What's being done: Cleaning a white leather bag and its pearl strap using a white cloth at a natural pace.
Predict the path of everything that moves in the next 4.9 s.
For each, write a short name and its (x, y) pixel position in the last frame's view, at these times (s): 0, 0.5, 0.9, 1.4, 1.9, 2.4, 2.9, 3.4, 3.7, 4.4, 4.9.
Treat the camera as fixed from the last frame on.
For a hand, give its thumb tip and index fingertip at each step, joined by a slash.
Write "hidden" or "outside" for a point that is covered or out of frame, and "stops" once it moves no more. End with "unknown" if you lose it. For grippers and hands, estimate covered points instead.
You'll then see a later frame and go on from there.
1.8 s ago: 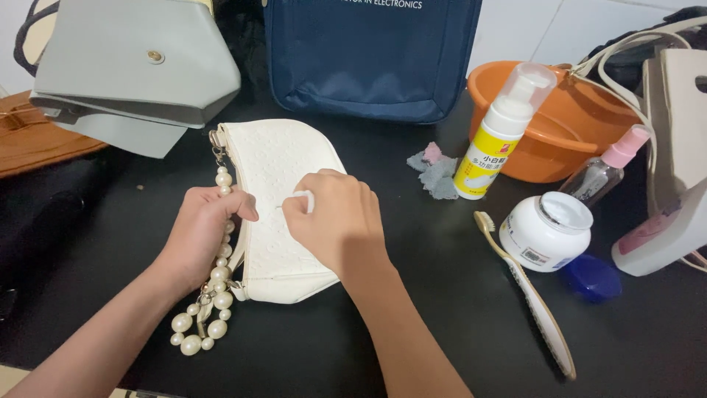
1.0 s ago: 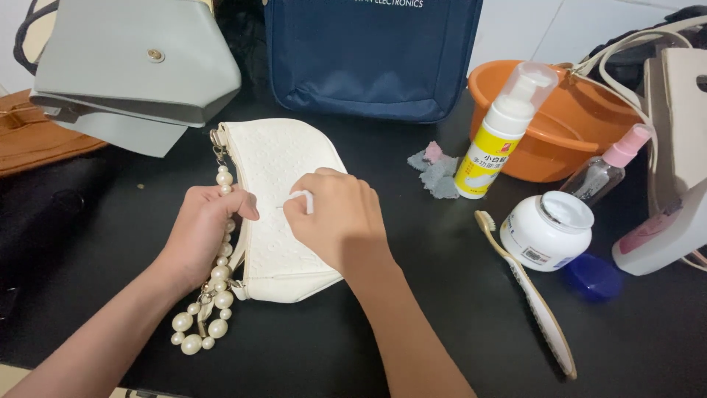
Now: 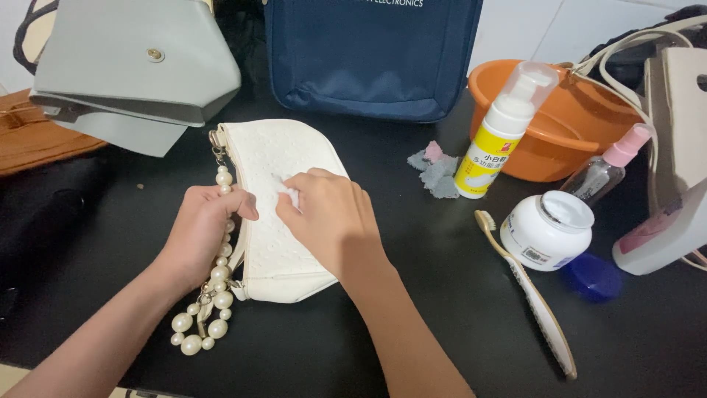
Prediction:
small white cloth: (288, 192) (289, 192) (289, 192) (287, 193) (284, 191) (294, 194) (338, 173) (331, 180) (285, 197) (331, 181) (331, 182)
right hand: (288, 197)/(289, 186) (290, 195)/(292, 184) (288, 197)/(293, 186) (286, 198)/(288, 189) (285, 194)/(286, 184) (296, 198)/(295, 185) (340, 179)/(344, 171) (328, 185)/(333, 178) (287, 200)/(285, 192) (335, 185)/(338, 178) (328, 182)/(333, 176)

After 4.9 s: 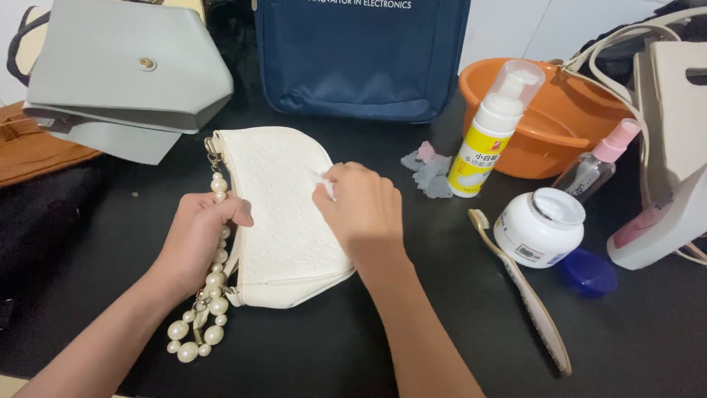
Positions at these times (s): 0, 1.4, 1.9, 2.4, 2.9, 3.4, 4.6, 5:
white leather bag with pearl strap: (278, 217) (230, 245) (239, 243) (231, 217) (240, 218) stops
small white cloth: (326, 185) (299, 197) (326, 167) (334, 159) (325, 192) (308, 199) (283, 229) (304, 216)
left hand: (249, 210)/(247, 220) (218, 197)/(225, 141) (282, 278)/(256, 252) (272, 190)/(253, 188) (269, 210)/(254, 205) (274, 202)/(259, 212) (253, 211)/(260, 209) (255, 208)/(259, 209)
right hand: (323, 185)/(327, 179) (296, 202)/(303, 195) (324, 171)/(327, 168) (328, 160)/(334, 159) (313, 191)/(323, 200) (304, 198)/(305, 200) (275, 230)/(286, 219) (293, 217)/(303, 205)

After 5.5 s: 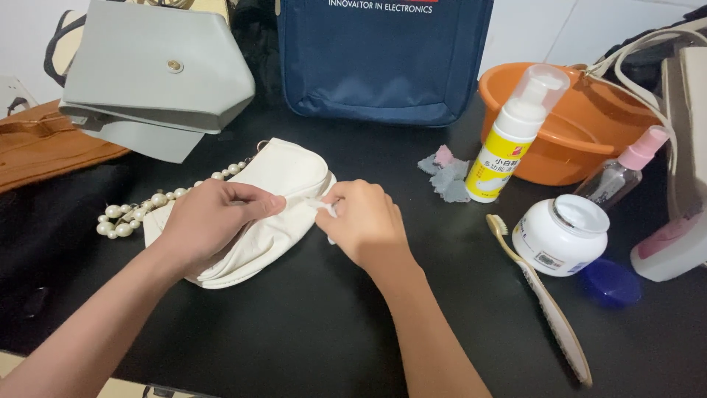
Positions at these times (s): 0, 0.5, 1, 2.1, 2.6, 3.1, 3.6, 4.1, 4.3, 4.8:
white leather bag with pearl strap: (254, 220) (254, 220) (255, 220) (254, 220) (254, 219) (254, 219) (253, 219) (253, 220) (252, 220) (260, 207)
small white cloth: (327, 209) (325, 212) (322, 217) (301, 224) (292, 226) (299, 215) (338, 198) (321, 208) (320, 208) (305, 214)
left hand: (271, 205)/(274, 207) (273, 204)/(276, 208) (272, 202)/(275, 204) (270, 202)/(275, 206) (270, 203)/(277, 206) (270, 201)/(277, 206) (270, 201)/(275, 206) (270, 202)/(275, 207) (270, 201)/(275, 206) (256, 264)/(243, 231)
right hand: (322, 214)/(327, 200) (319, 216)/(324, 201) (316, 220)/(323, 207) (297, 227)/(300, 215) (289, 231)/(290, 220) (294, 214)/(302, 203) (342, 201)/(344, 199) (315, 206)/(324, 200) (314, 206)/(323, 201) (296, 216)/(297, 214)

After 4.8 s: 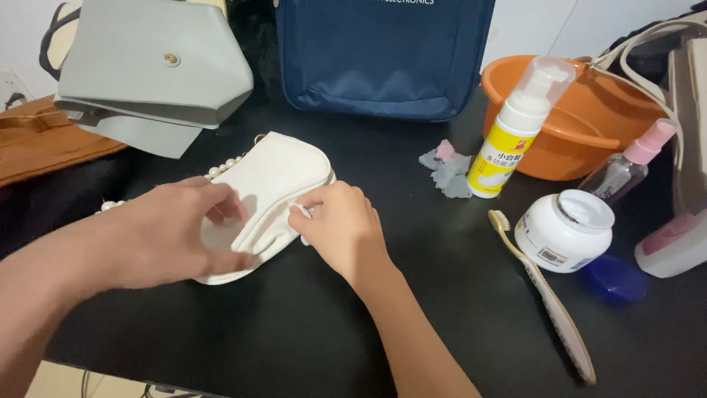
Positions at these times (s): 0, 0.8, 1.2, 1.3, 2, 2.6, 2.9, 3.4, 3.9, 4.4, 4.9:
white leather bag with pearl strap: (258, 203) (248, 176) (249, 176) (250, 177) (266, 180) stops
small white cloth: (304, 211) (313, 198) (310, 197) (309, 199) (338, 179) (286, 208) (307, 202) (309, 202) (307, 208) (281, 221) (249, 229)
left hand: (254, 262)/(241, 228) (220, 209)/(203, 212) (213, 229)/(210, 202) (196, 235)/(204, 198) (238, 183)/(227, 204) (241, 178)/(239, 206) (238, 180)/(239, 209) (237, 181)/(237, 210) stops
right hand: (295, 213)/(296, 211) (311, 201)/(311, 200) (305, 202)/(308, 193) (302, 203)/(308, 193) (331, 180)/(332, 176) (278, 206)/(285, 197) (301, 206)/(307, 197) (300, 207)/(308, 201) (293, 214)/(305, 206) (268, 227)/(280, 214) (246, 239)/(254, 227)

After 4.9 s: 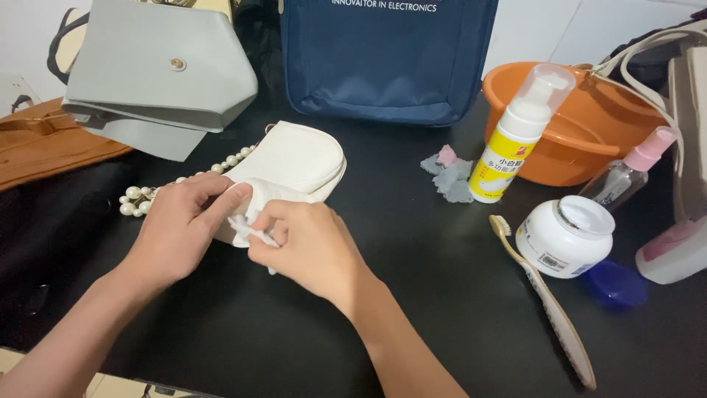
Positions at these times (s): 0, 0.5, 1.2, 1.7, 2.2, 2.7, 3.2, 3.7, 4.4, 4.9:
small white cloth: (254, 232) (280, 210) (285, 195) (276, 202) (258, 220) (263, 229) (260, 235) stops
left hand: (241, 184)/(239, 217) (243, 188)/(241, 220) (242, 197)/(237, 228) (240, 202)/(239, 229) (239, 203)/(236, 231) (242, 212)/(238, 229) stops
right hand: (251, 242)/(259, 231) (269, 214)/(277, 204) (289, 200)/(287, 193) (273, 203)/(274, 193) (258, 222)/(261, 213) (264, 240)/(263, 236) stops

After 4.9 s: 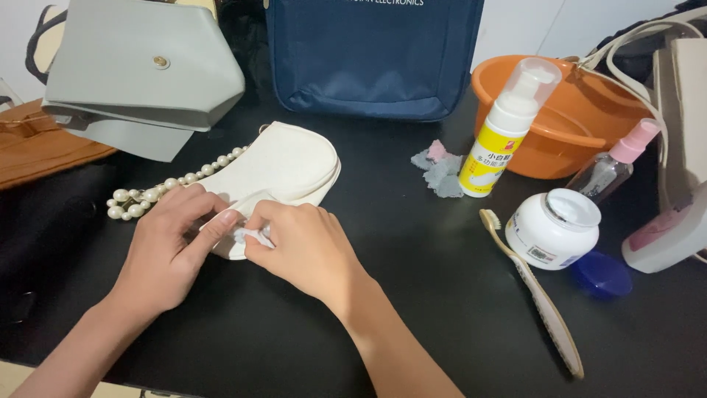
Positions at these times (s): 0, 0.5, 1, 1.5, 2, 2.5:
small white cloth: (254, 235) (264, 225) (254, 223) (299, 201) (280, 213) (314, 200)
left hand: (230, 214)/(227, 233) (233, 211)/(229, 228) (235, 185)/(228, 212) (254, 175)/(236, 210) (251, 173)/(251, 194) (255, 182)/(252, 202)
right hand: (254, 238)/(256, 235) (264, 228)/(270, 225) (253, 227)/(260, 217) (292, 202)/(302, 194) (278, 209)/(282, 204) (301, 201)/(310, 189)

